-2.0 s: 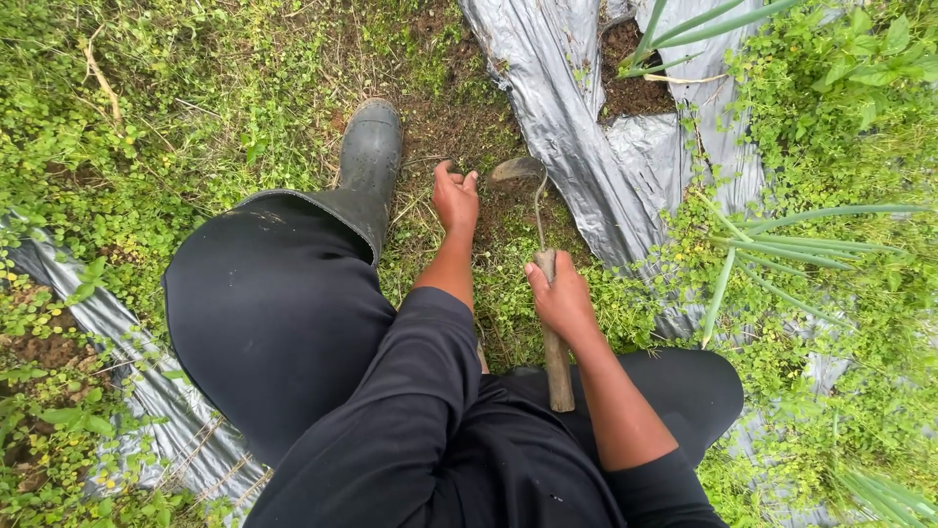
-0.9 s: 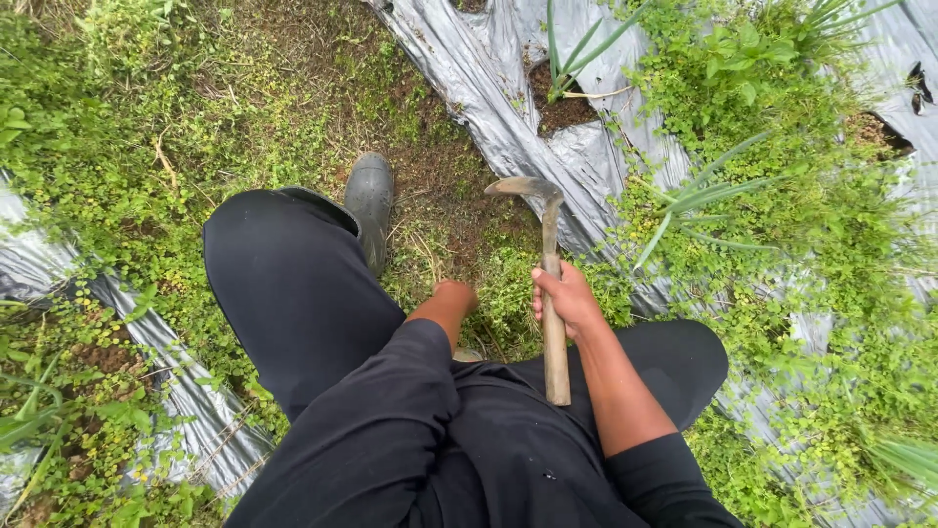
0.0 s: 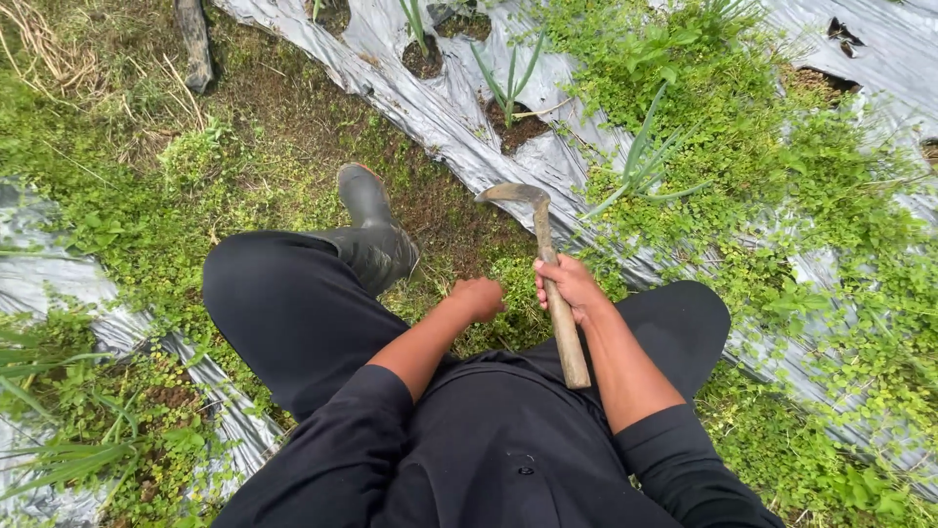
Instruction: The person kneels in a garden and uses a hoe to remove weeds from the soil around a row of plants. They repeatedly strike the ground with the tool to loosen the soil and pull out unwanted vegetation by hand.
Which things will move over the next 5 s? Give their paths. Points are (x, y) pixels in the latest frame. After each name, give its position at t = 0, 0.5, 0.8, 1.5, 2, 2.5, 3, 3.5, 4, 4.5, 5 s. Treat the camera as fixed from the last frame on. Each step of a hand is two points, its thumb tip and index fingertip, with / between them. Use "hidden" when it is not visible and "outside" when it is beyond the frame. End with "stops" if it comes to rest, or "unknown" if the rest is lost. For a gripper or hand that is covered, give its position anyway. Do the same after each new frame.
sickle-like hand hoe with wooden handle: (551, 273) (552, 274) (553, 263) (575, 266) (585, 238) (720, 293) (709, 321) (706, 316) (701, 299) (708, 299) (709, 299)
left hand: (504, 312)/(494, 309) (513, 295)/(508, 289) (508, 253)/(503, 247) (584, 223)/(579, 225) (598, 208)/(578, 200) (638, 310)/(642, 308) (661, 262)/(673, 263) (658, 238)/(666, 237) (671, 235)/(675, 197) (665, 239)/(684, 212) (673, 246)/(698, 220)
right hand: (535, 263)/(539, 266) (535, 265)/(537, 267) (538, 255)/(538, 255) (558, 271)/(566, 268) (564, 265)/(584, 249) (682, 300)/(694, 291) (701, 305)/(706, 309) (698, 300)/(702, 305) (694, 282)/(694, 290) (699, 284)/(703, 291) (701, 283)/(705, 288)

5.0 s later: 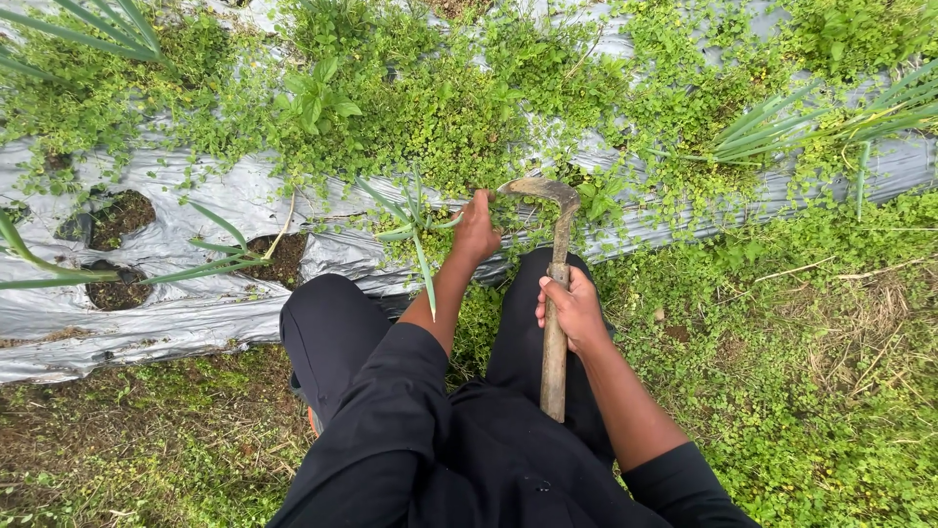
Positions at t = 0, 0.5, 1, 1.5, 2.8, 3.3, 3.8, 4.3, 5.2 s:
left hand: (495, 238)/(492, 203) (490, 251)/(493, 203) (463, 266)/(474, 230) (469, 288)/(479, 281) (476, 250)/(497, 214) (487, 238)/(496, 236) (477, 253)/(475, 243) (477, 234)/(463, 226) (469, 231)/(467, 235)
right hand: (542, 280)/(547, 273) (545, 280)/(551, 275) (548, 282)/(554, 279) (542, 282)/(548, 279) (544, 281)/(550, 276) (544, 281)/(550, 277) (538, 282)/(543, 280) (531, 290)/(536, 288) (530, 285)/(533, 288)

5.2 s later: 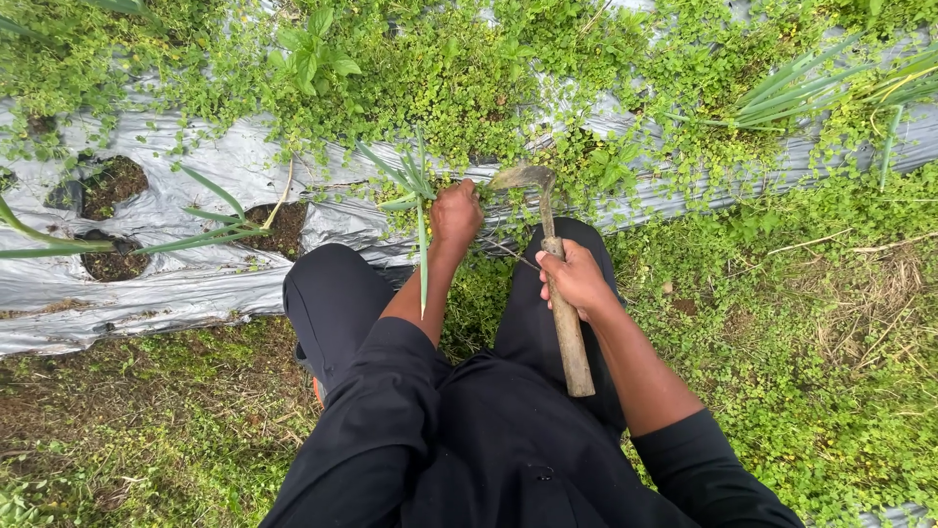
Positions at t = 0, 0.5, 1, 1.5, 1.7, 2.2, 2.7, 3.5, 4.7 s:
left hand: (474, 199)/(473, 203) (495, 206)/(492, 174) (483, 197)/(476, 199) (471, 195)/(468, 199) (472, 197)/(466, 200) (469, 198)/(464, 202) (462, 198)/(461, 201) (464, 205)/(460, 204) (468, 207)/(459, 209)

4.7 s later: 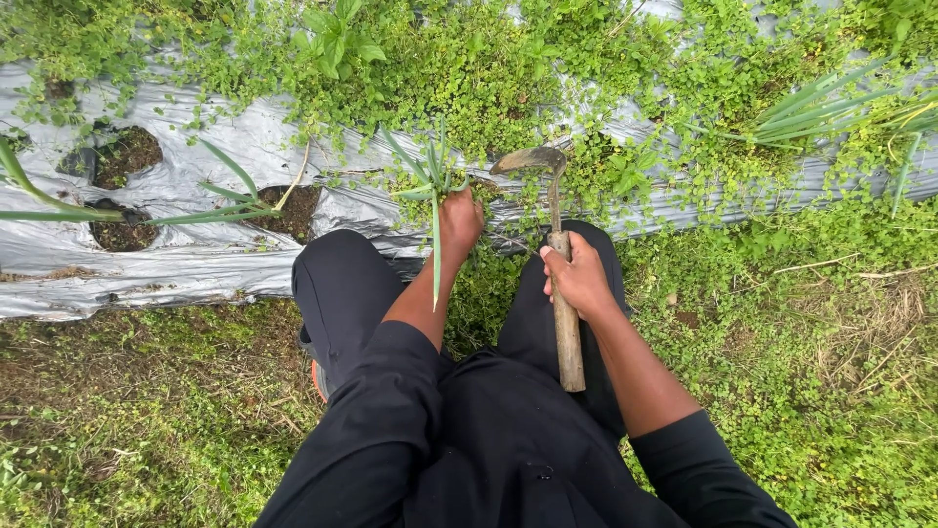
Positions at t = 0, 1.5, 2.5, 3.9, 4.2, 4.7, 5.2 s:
left hand: (481, 202)/(471, 204) (468, 204)/(465, 191) (472, 201)/(468, 200) (464, 213)/(464, 198) (462, 211)/(460, 197) stops

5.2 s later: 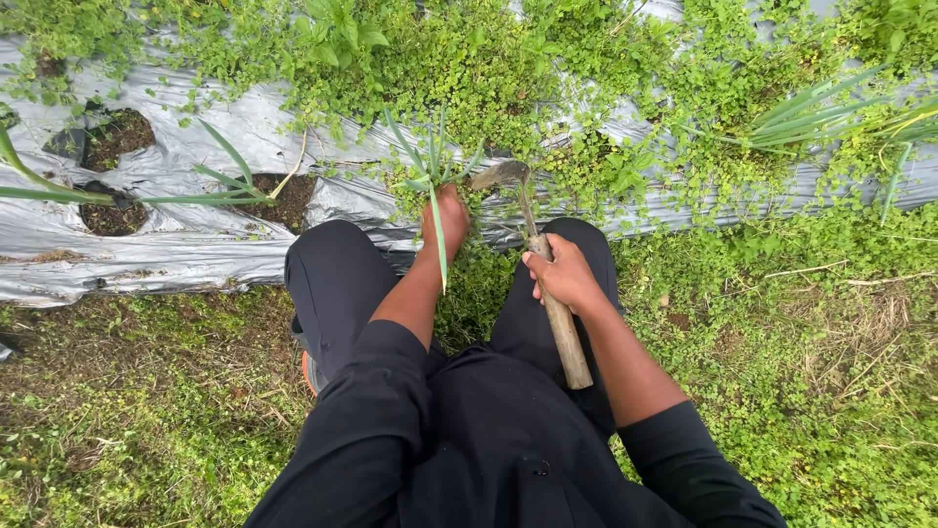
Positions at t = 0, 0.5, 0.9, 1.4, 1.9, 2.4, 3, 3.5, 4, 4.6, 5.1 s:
sickle-like hand hoe with wooden handle: (542, 257) (551, 253) (556, 252) (564, 254) (565, 252) (563, 252) (556, 258) stops
left hand: (453, 205)/(455, 201) (448, 213)/(451, 195) (475, 212)/(476, 207) (490, 175)/(482, 187) (485, 192)/(500, 197) (492, 203)/(496, 195) (475, 192)/(474, 191) (478, 194)/(475, 193) (467, 193)/(466, 190) (473, 199)/(469, 196) (477, 192)/(478, 192)
right hand: (530, 256)/(532, 255) (535, 252)/(537, 250) (541, 250)/(542, 250) (549, 251)/(552, 250) (551, 247)/(554, 246) (548, 248)/(550, 249) (542, 256)/(555, 247) stops

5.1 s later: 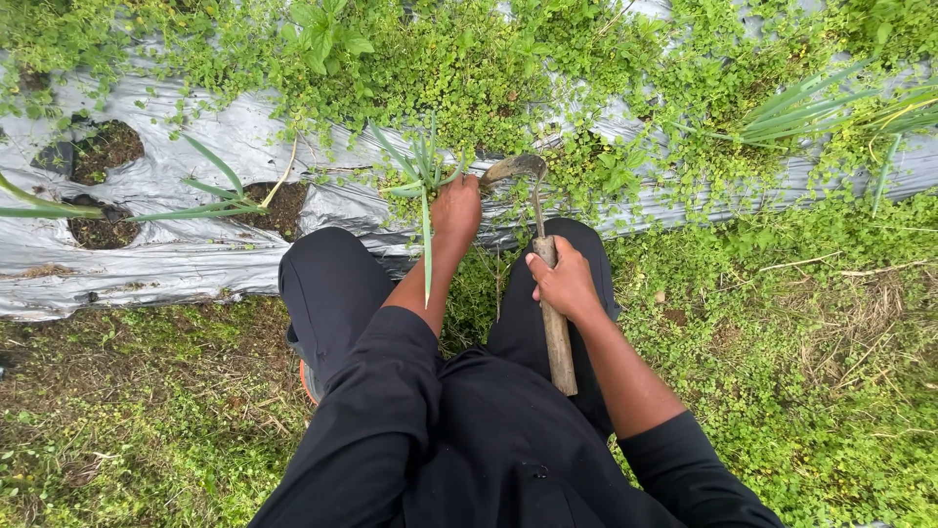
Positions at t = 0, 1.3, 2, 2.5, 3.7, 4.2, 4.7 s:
left hand: (470, 195)/(471, 194) (459, 201)/(460, 201) (463, 208)/(458, 207) (460, 207)/(453, 207) stops
right hand: (532, 258)/(543, 248) (530, 263)/(537, 256) (528, 262)/(534, 260) (522, 267)/(529, 268) (518, 264)/(524, 264) (523, 258)/(531, 251) (522, 258)/(525, 261)

